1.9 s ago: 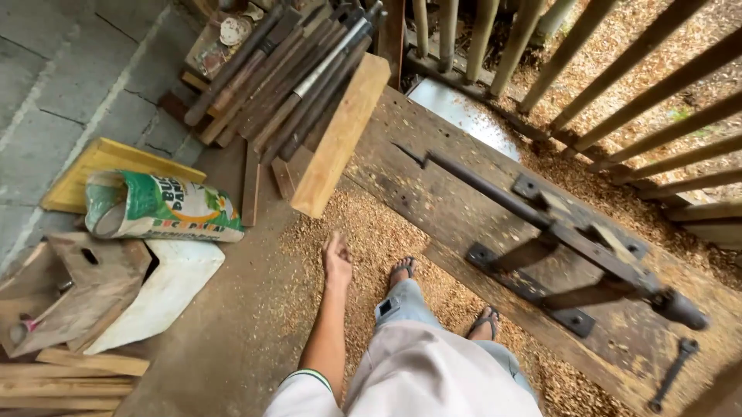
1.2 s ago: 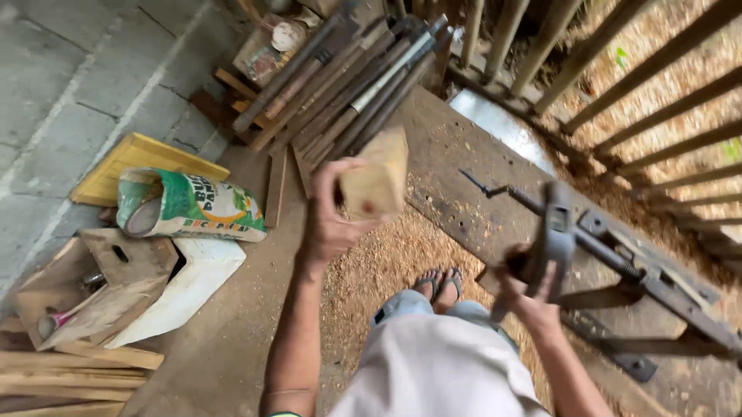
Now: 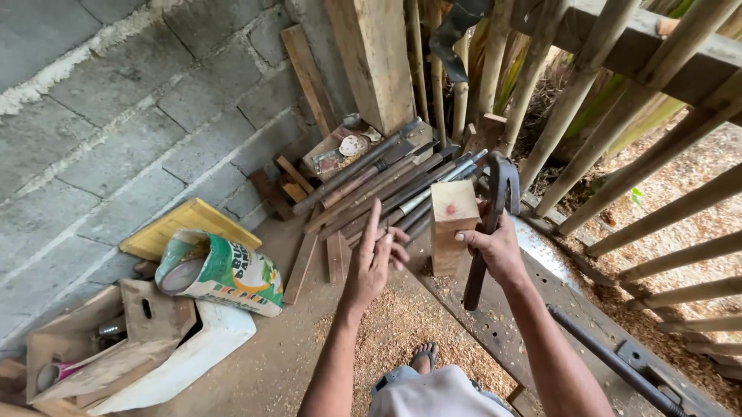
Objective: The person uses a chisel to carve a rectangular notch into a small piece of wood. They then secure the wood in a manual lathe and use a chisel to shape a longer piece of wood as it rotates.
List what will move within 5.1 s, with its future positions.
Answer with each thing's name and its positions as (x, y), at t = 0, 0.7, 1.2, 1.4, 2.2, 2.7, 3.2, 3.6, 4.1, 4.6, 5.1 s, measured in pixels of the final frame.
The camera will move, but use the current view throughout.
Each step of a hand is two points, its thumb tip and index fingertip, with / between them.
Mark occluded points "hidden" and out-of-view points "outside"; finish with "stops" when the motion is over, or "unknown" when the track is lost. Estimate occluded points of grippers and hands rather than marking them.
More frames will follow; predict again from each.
square wooden block with slot: (453, 220) (452, 226) (450, 231) (451, 233) (455, 237) (455, 236) (454, 237) (450, 235) (447, 230) (449, 235) (448, 222)
dark claw hammer: (490, 226) (491, 227) (491, 231) (492, 233) (495, 238) (596, 214) (569, 190) (530, 199) (536, 198) (483, 250) (481, 249)
left hand: (387, 237)/(385, 205) (456, 209)/(461, 197) (454, 213)/(455, 202) (456, 214)/(454, 205) (458, 222)/(460, 209) (453, 224)/(456, 211) (451, 222)/(455, 205) (448, 221)/(453, 206) (446, 219)/(451, 206) (462, 202)/(453, 210) (457, 209)/(450, 214)
right hand: (456, 234)/(470, 205) (455, 248)/(470, 206) (454, 254)/(471, 210) (455, 256)/(470, 211) (462, 257)/(477, 213) (574, 241)/(559, 183) (552, 218)/(525, 163) (523, 218)/(503, 170) (524, 235)/(502, 197) (440, 262)/(446, 203) (440, 254)/(454, 199)

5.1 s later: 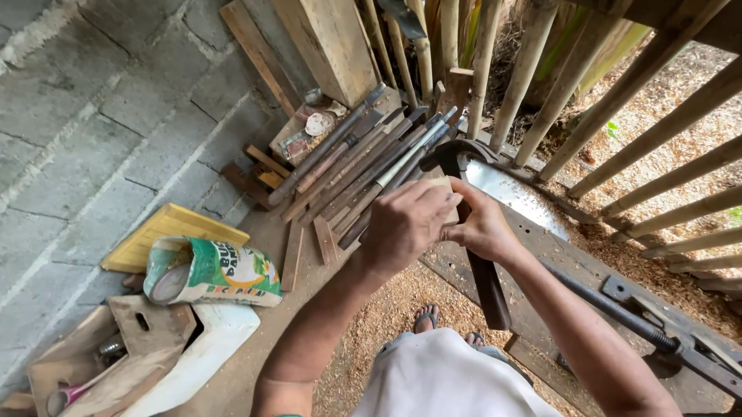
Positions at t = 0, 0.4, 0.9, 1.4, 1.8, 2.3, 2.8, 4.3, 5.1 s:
square wooden block with slot: (443, 203) (435, 238) (461, 260) (476, 244) (481, 214) (474, 221) (475, 221) (463, 234) (461, 232)
dark claw hammer: (475, 229) (476, 246) (597, 329) (530, 267) (522, 243) (511, 252) (515, 253) (546, 253) (675, 188)
small metal nail: hidden hidden hidden hidden (429, 221) (461, 214) (460, 215) hidden (458, 206)
left hand: (440, 193)/(435, 198) (386, 237)/(394, 239) (416, 232)/(441, 225) (468, 243)/(462, 208) (420, 221)/(417, 186) (465, 226)/(471, 213) (465, 223)/(468, 210) (460, 214)/(464, 204) (460, 210)/(463, 198)
right hand: (431, 240)/(442, 179) (435, 273)/(446, 207) (548, 341)/(564, 291) (488, 274)/(521, 213) (473, 248)/(489, 193) (462, 253)/(476, 196) (462, 255)/(476, 199) (539, 251)/(503, 208) (580, 203)/(561, 139)

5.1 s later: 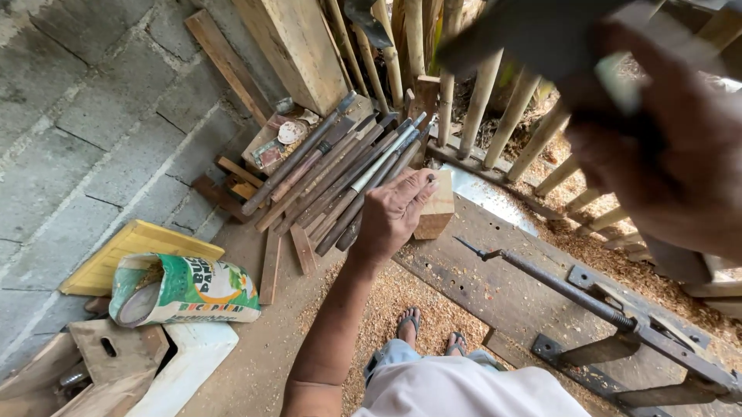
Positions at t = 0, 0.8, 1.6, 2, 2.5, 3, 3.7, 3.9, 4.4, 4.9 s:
square wooden block with slot: (436, 208) (456, 192) (444, 214) (464, 232) (446, 228) (492, 314) outside outside outside outside
dark claw hammer: (620, 122) (524, 331) (598, 343) stops
small metal nail: (431, 180) (454, 173) (466, 167) (497, 179) (452, 216) (430, 234) (549, 266) hidden hidden hidden
left hand: (434, 186)/(436, 175) (457, 184)/(453, 175) (467, 178)/(467, 167) (496, 194)/(489, 193) (477, 200)/(468, 198) (419, 236)/(425, 228) (534, 342)/(534, 326) outside outside outside
right hand: (543, 163)/(522, 100) (507, 333)/(498, 302) (424, 240)/(452, 194) (433, 246)/(462, 206) (428, 256)/(455, 204) (458, 360)/(486, 330) outside outside outside outside

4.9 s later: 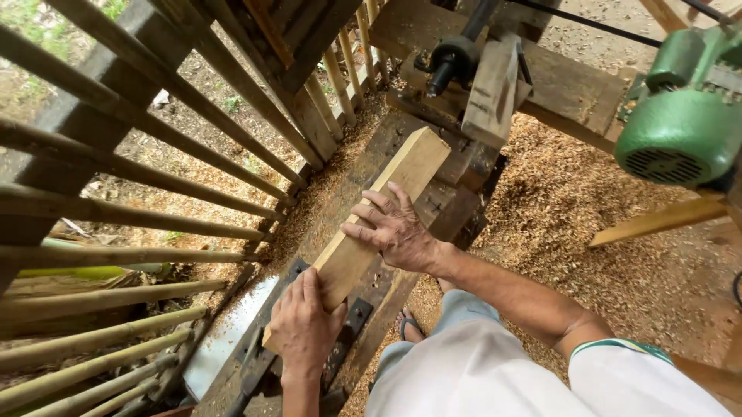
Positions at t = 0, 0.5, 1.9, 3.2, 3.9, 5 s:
square wooden block with slot: (362, 235) (377, 176) (372, 190) (345, 200) (345, 231) (355, 209)
metal tailstock screw with crank handle: (246, 392) (246, 392) (246, 392) (246, 392) outside outside
left hand: (342, 307)/(309, 267) (355, 240)/(325, 216) (357, 261)/(320, 241) outside outside outside
right hand: (373, 237)/(343, 227) (373, 186)/(349, 181) (367, 197)/(350, 189) (321, 281)/(317, 280) (326, 283)/(332, 280) (322, 285)/(330, 278)

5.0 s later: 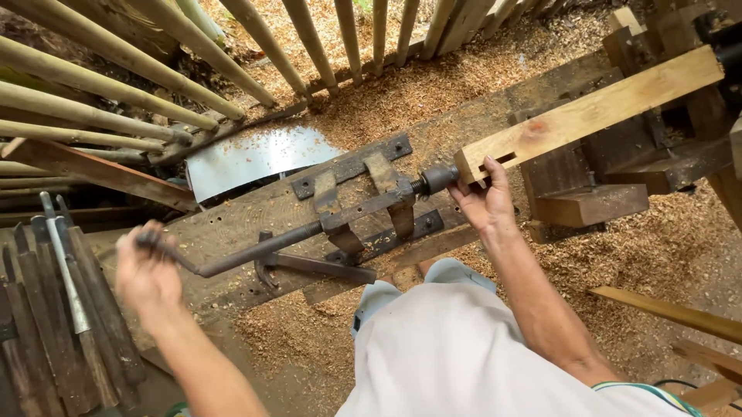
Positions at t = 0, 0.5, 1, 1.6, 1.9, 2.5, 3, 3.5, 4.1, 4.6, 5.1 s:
square wooden block with slot: (591, 112) (592, 107) (611, 96) (619, 97) (623, 92) (618, 92) (614, 95) (520, 128) (514, 122) (550, 129) (550, 129)
left hand: (152, 244)/(163, 240) (192, 249)/(201, 245) (205, 320)/(211, 316) (150, 239)/(161, 227) (142, 311)/(149, 295) (216, 307)/(221, 297) (139, 257)/(158, 244) (197, 258)/(205, 249) (214, 329)/(221, 323) (175, 216)/(193, 213) (116, 246)/(134, 242)
right hand: (486, 156)/(475, 155) (486, 160)/(473, 157) (490, 159)/(478, 155) (490, 161)/(477, 156) (489, 159)/(478, 157) (488, 161)/(475, 157) (488, 161)/(476, 158) (485, 158)/(472, 154) (496, 161)/(479, 155) (452, 243)/(443, 244) (415, 271)/(418, 263)

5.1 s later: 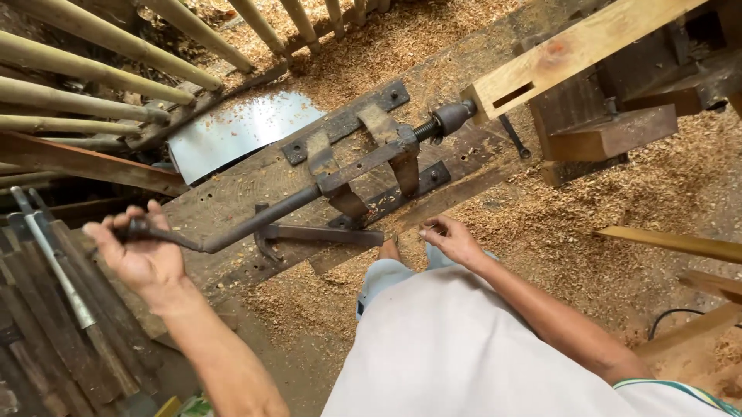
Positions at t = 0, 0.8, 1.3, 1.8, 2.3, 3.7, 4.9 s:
metal tailstock screw with crank handle: (284, 206) (264, 191) (268, 177) (294, 202) (266, 200) (322, 174) (333, 162)
left hand: (102, 235)/(121, 229) (190, 245)/(159, 254) (225, 228)/(220, 239) (245, 206)/(245, 208) (265, 238)/(236, 240) (259, 218)/(245, 204) (247, 218)/(253, 186)
right hand: (423, 233)/(424, 225) (425, 243)/(426, 230) (427, 252)/(430, 242) (446, 234)/(450, 226) (472, 233)/(474, 220) (452, 269)/(463, 258) (416, 268)/(423, 259)

